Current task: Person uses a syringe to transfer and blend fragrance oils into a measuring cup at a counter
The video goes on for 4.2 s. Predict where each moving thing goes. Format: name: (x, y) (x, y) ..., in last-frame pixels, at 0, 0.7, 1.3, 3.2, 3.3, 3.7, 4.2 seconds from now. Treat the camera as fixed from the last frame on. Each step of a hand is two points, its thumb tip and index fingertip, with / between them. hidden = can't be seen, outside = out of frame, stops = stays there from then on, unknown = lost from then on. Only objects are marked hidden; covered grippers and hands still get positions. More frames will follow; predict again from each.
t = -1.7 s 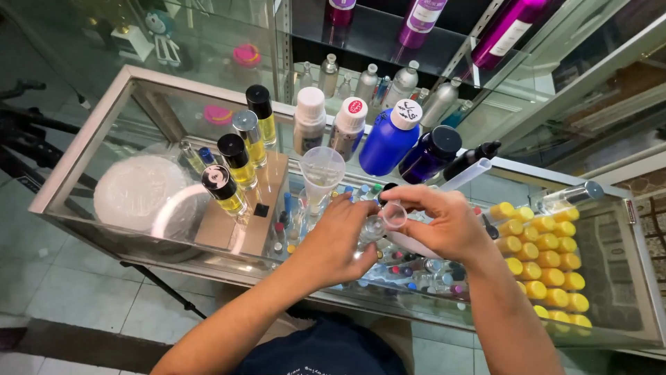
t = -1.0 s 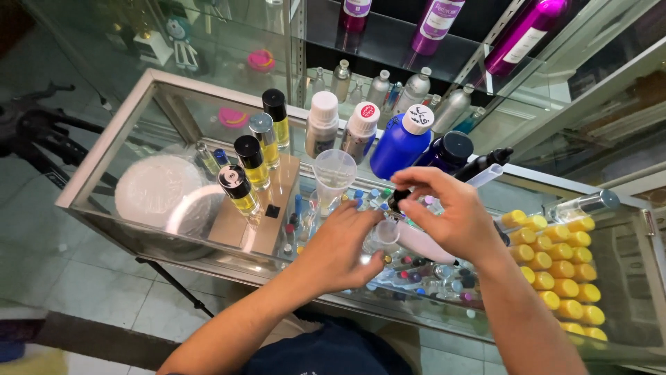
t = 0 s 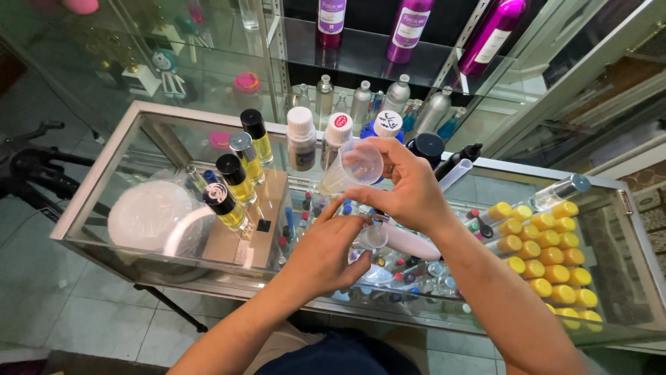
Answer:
small clear funnel: (375, 235) (375, 235) (345, 207) (327, 199) stops
clear plastic measuring cup: (352, 170) (429, 172) (391, 195) (377, 198) stops
small glass perfume bottle: (363, 243) (357, 224) (346, 223) hidden hidden hidden hidden
left hand: (369, 252)/(371, 225) (367, 235)/(360, 198) (364, 226)/(362, 206) (356, 223)/(354, 208) stops
right hand: (346, 197)/(356, 144) (434, 194)/(426, 139) (375, 213)/(399, 173) (383, 203)/(383, 184) stops

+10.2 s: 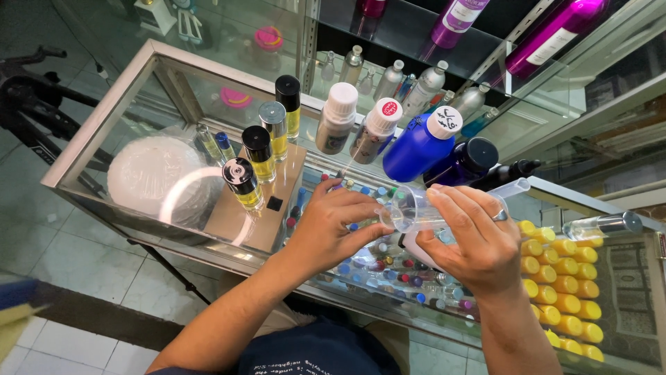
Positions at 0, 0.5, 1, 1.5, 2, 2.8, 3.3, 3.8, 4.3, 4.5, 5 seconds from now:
clear plastic measuring cup: (419, 209) (419, 210) (419, 210) (420, 209) (419, 209) (419, 212) (416, 212) (419, 212) (424, 208) (424, 209) (488, 210)
left hand: (390, 229)/(388, 214) (390, 229)/(388, 214) (390, 229)/(389, 214) (391, 229)/(389, 215) (391, 228)/(388, 213) (391, 229)/(388, 214) (390, 227)/(388, 214) (392, 229)/(388, 215) (392, 231)/(390, 216) (392, 231)/(390, 216) (396, 244)/(394, 212)
right hand: (422, 216)/(430, 195) (423, 216)/(431, 196) (423, 215)/(431, 195) (422, 215)/(429, 195) (423, 209)/(423, 193) (423, 220)/(422, 197) (425, 218)/(418, 199) (428, 217)/(421, 198) (436, 215)/(431, 195) (439, 216)/(432, 194) (467, 229)/(498, 188)

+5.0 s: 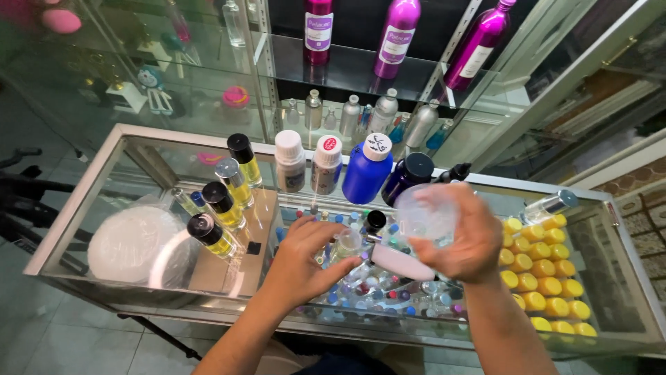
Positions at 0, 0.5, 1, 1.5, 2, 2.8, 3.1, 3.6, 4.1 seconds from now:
small clear funnel: (349, 241) (352, 248) (352, 248) (352, 248) (351, 246) (361, 245) (402, 239) hidden hidden
clear plastic measuring cup: (425, 214) (388, 198) (304, 193) (303, 187) stops
right hand: (408, 234)/(425, 193) (372, 219)/(405, 159) (304, 213)/(302, 158) (336, 205)/(328, 166) (355, 258)/(335, 234) (366, 246)/(346, 237) (400, 251)/(389, 236) (465, 229)/(465, 217) (459, 233)/(464, 212)

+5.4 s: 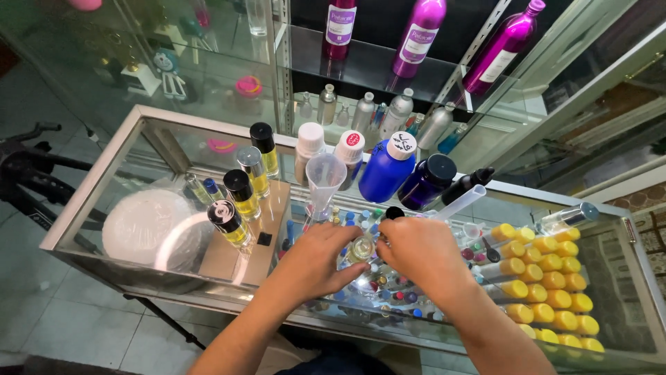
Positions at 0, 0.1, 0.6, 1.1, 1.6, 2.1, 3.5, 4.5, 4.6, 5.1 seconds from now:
small glass perfume bottle: (360, 249) (361, 248) (360, 247) (359, 247) (359, 248) (354, 254) (353, 253) (357, 247) (355, 247) (347, 253)
black bottle cap: (393, 214) (393, 214) (393, 214) (393, 214) (393, 214) (393, 214) (393, 214) (384, 222) (372, 235) (360, 239)
small silver bottle nozzle: (382, 239) (386, 237) (407, 231) (392, 232) hidden hidden hidden (364, 239) hidden hidden
right hand: (383, 240)/(394, 243) (387, 237)/(397, 236) (404, 233)/(407, 230) (399, 233)/(395, 239) (377, 244)/(366, 243) (364, 249)/(355, 245) (361, 249)/(373, 248) (379, 243)/(378, 210) (371, 255)/(366, 219) (362, 279)/(362, 210)

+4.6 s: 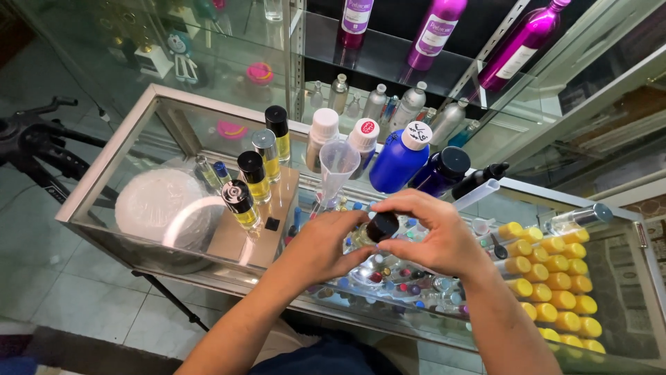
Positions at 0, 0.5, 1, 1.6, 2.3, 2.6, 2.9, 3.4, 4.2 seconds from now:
clear plastic measuring cup: (337, 168) (337, 168) (337, 168) (337, 168) (337, 168) (337, 168) (337, 168) (341, 171) (309, 184)
small glass perfume bottle: (364, 236) (357, 242) (279, 265) (205, 176) (236, 159) stops
black bottle cap: (383, 225) (370, 229) (281, 251) (196, 157) (234, 140) stops
left hand: (372, 250)/(370, 221) (369, 253)/(366, 221) (289, 273)/(280, 245) (210, 184)/(207, 160) (243, 167)/(241, 144) (229, 170)/(235, 134) (133, 221)/(114, 193) (344, 236)/(327, 212) (336, 239)/(325, 207)
right hand: (381, 244)/(378, 208) (371, 268)/(375, 200) (371, 248)/(364, 225) (372, 249)/(362, 228) (372, 247)/(363, 227) (372, 247)/(361, 227) (379, 223)/(375, 214) (363, 180)/(353, 166) (334, 135)/(333, 114)

